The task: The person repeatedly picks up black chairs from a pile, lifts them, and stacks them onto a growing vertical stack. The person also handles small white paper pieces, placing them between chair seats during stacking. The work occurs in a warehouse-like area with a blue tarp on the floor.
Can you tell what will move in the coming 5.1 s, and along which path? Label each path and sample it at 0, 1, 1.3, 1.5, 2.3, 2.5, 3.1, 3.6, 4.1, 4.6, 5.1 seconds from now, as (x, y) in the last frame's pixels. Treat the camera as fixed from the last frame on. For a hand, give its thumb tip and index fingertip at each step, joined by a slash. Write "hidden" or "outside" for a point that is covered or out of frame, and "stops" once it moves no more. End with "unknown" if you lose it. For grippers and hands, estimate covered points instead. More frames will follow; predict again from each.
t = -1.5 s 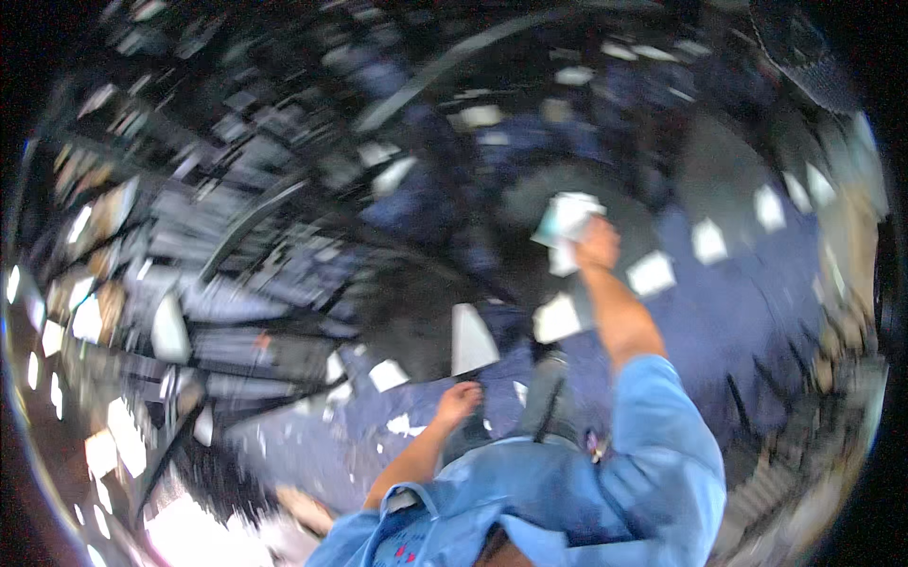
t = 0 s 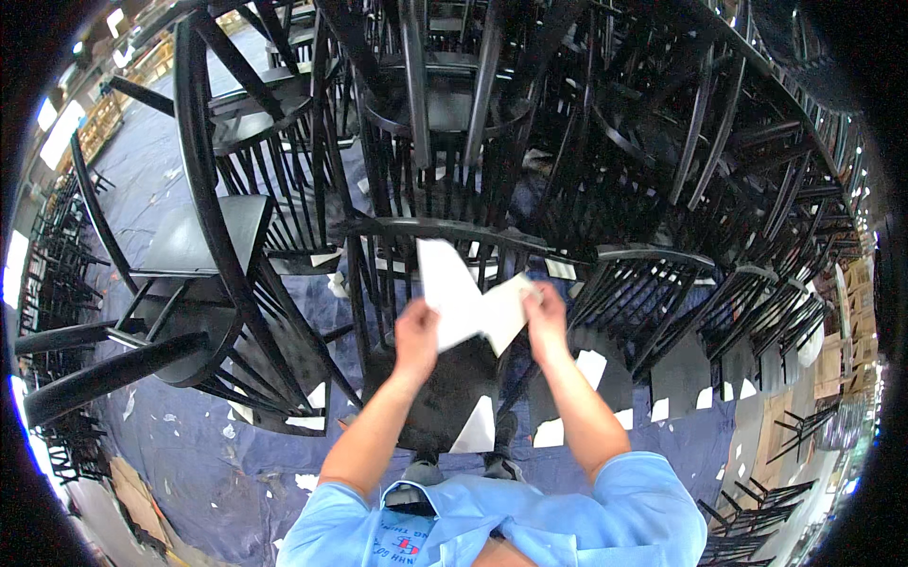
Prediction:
white angular paper piece: (447, 291) (348, 221) (346, 222) (348, 220) (348, 224) (341, 224) (344, 229) (344, 229) (346, 227) (377, 219) (383, 216)
cream paper piece: (504, 312) (527, 241) (525, 242) (528, 240) (524, 235) (522, 234) (531, 236) stops
left hand: (436, 306)/(437, 306) (335, 224)/(322, 216) (332, 224)/(317, 218) (336, 225)/(321, 219) (326, 225)/(310, 222) (313, 229)/(298, 224) (503, 428)/(519, 401) (381, 382)/(383, 387) (328, 223)/(345, 203) (374, 233)/(374, 212) (384, 236)/(379, 210)
right hand: (527, 293)/(528, 288) (541, 232)/(551, 230) (542, 231)/(551, 233) (544, 231)/(551, 239) (551, 223)/(553, 243) (568, 230)/(559, 248) (527, 402)/(489, 395) (552, 488)/(544, 487) (494, 533)/(494, 535) (496, 520)/(495, 522) (496, 524)/(494, 527)

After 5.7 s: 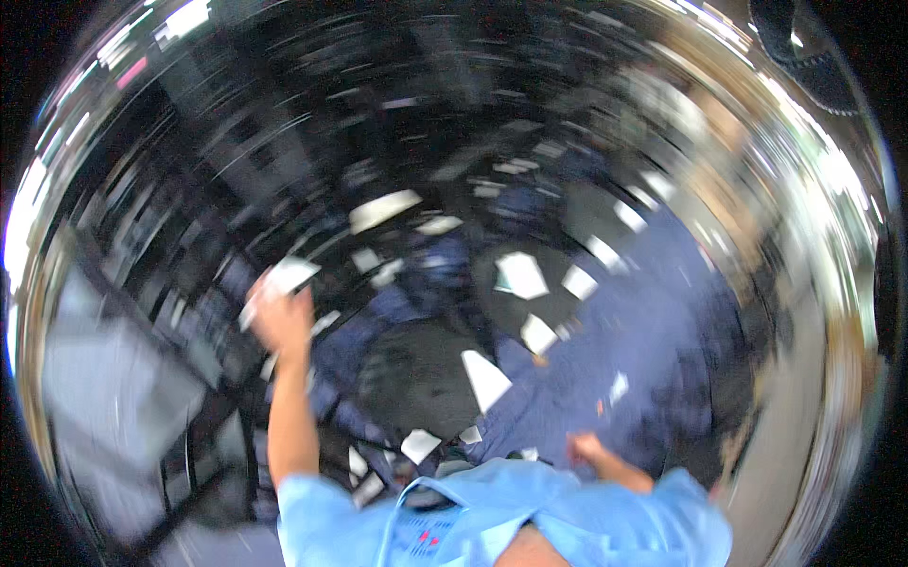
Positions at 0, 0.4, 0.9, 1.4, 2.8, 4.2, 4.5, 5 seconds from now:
black spindle-back chair: hidden (651, 560) (672, 564) outside outside (568, 531) (501, 472) (426, 368)
left hand: (304, 297)/(286, 280) (471, 377)/(475, 368) (527, 471)/(524, 465) (514, 516)/(513, 510) (522, 557)/(517, 555) unknown
right hand: (565, 436)/(567, 446) (599, 465)/(604, 466) outside/(650, 561) outside outside (603, 520)/(585, 508) (544, 470)/(517, 462) (490, 419)/(469, 421)

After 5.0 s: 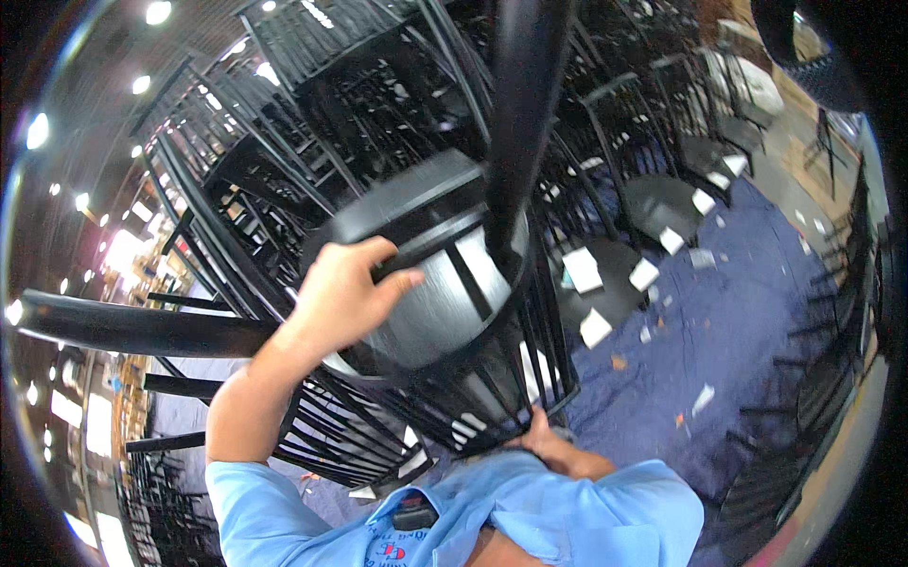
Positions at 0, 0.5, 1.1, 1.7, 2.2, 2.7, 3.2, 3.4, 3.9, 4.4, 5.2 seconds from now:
black spindle-back chair: (433, 319) (437, 325) (410, 301) (409, 309) (422, 331) (426, 334) (430, 334) (422, 325) (408, 311) (408, 315) (395, 312)
left hand: (416, 281)/(392, 269) (414, 275)/(401, 262) (372, 269)/(361, 262) (383, 278)/(373, 271) (393, 283)/(380, 278) (397, 289)/(383, 281) (399, 288)/(385, 279) (391, 291)/(380, 282) (364, 292)/(353, 293) (367, 288)/(352, 293) (367, 283)/(351, 282)
right hand: (531, 403)/(515, 404) (508, 379)/(494, 380) (488, 368)/(486, 370) (491, 372)/(488, 378) (499, 372)/(497, 376) (502, 372)/(495, 373) (501, 371)/(492, 375) (498, 368)/(495, 374) (547, 390)/(554, 398) (546, 384)/(548, 390) (477, 435)/(479, 445)

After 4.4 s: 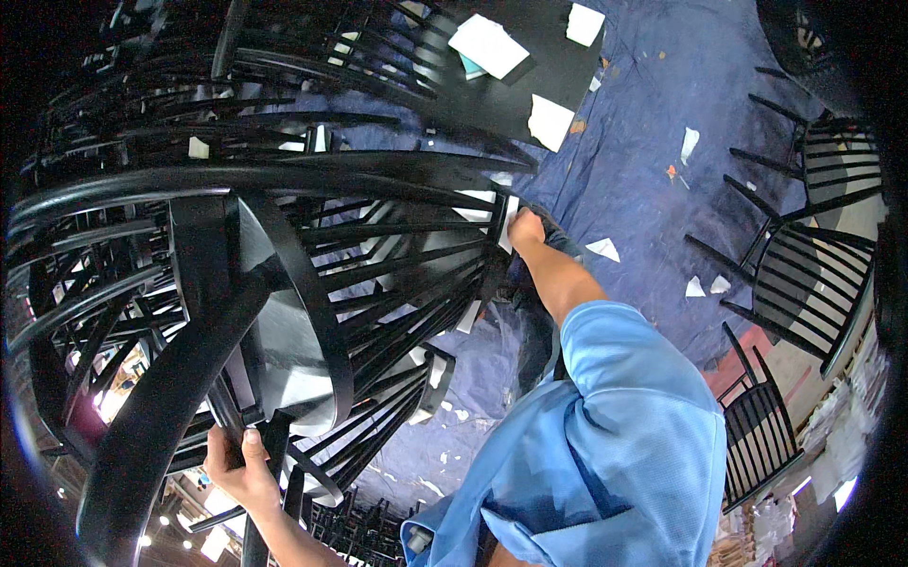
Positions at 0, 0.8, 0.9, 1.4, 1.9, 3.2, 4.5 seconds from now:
black spindle-back chair: (305, 319) (290, 322) (285, 323) (283, 326) (284, 323) (303, 322) (330, 260)
left hand: (247, 425)/(243, 435) (242, 439)/(228, 426) (243, 442)/(227, 425) (240, 443)/(222, 426) (242, 441)/(223, 423) (257, 421)/(232, 417) (464, 393)/(464, 387)
right hand: (512, 216)/(518, 219) (472, 310)/(480, 315) (473, 307)/(479, 313) (470, 306)/(476, 309) (469, 306)/(476, 309) (504, 283)/(511, 289) (585, 179)/(587, 176)

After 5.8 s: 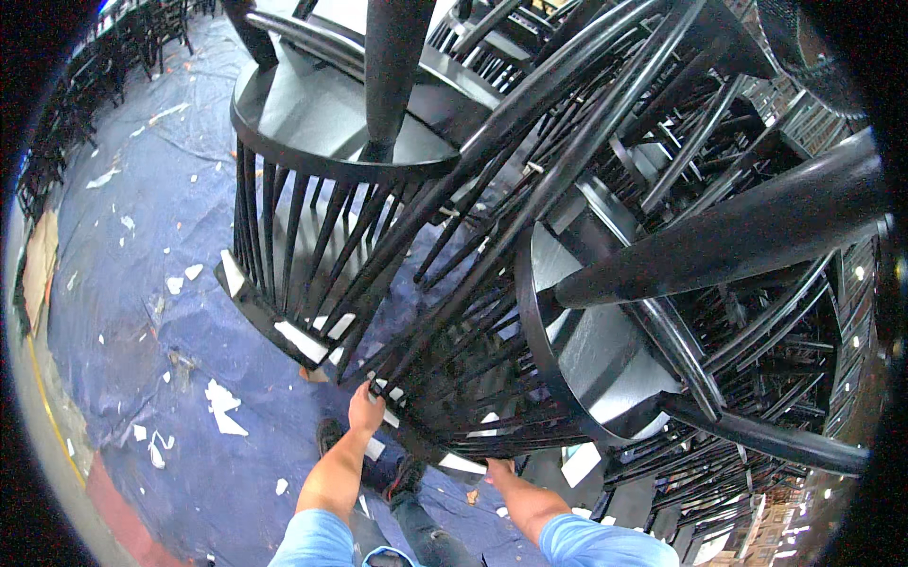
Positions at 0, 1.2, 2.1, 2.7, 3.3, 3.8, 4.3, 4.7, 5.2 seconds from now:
black spindle-back chair: (575, 347) (525, 353) (652, 365) stops
left hand: (381, 398)/(367, 380) (369, 399)/(355, 380) outside/(502, 560) (476, 562)/(467, 559) (461, 522)/(455, 519) (548, 500)/(539, 498) (525, 490)/(516, 493) (525, 503)/(520, 493) (516, 511)/(522, 492)
right hand: (478, 459)/(489, 452) (471, 450)/(488, 449) outside/(536, 553) unknown

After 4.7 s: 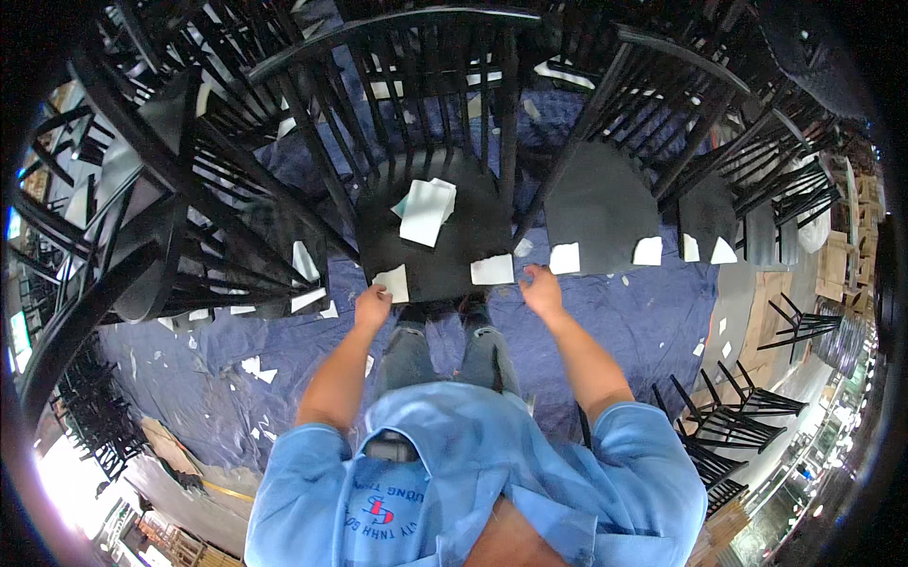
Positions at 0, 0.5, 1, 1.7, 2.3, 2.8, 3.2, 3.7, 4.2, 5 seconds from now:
white rectangular paper sheet: (424, 213) (424, 213) (424, 213) (425, 214) (591, 220) (590, 219) (590, 219) hidden hidden hidden
light blue paper piece: (400, 207) (400, 207) (400, 207) (400, 207) (437, 217) (432, 226) (432, 241) (285, 60) (293, 61) (292, 61)
small white paper piece: hidden (439, 184) (439, 184) (439, 184) (439, 184) (432, 189) (456, 209) (510, 1) (502, 12) (510, 7)
left hand: (390, 300)/(383, 291) (405, 307)/(397, 285) (406, 303)/(398, 282) (407, 232)/(402, 228) (429, 218)/(417, 198) (427, 219)/(420, 209) (423, 232)/(422, 218) (264, 64)/(250, 54) (271, 59)/(258, 54) (254, 63)/(242, 65)
right hand: (520, 285)/(529, 272) (479, 294)/(486, 273) (483, 293)/(487, 274) (430, 232)/(441, 232) (583, 241)/(583, 242) (463, 221)/(456, 223) (469, 215)/(462, 209) (529, 27)/outside (515, 44)/(506, 6) (528, 58)/(532, 9)

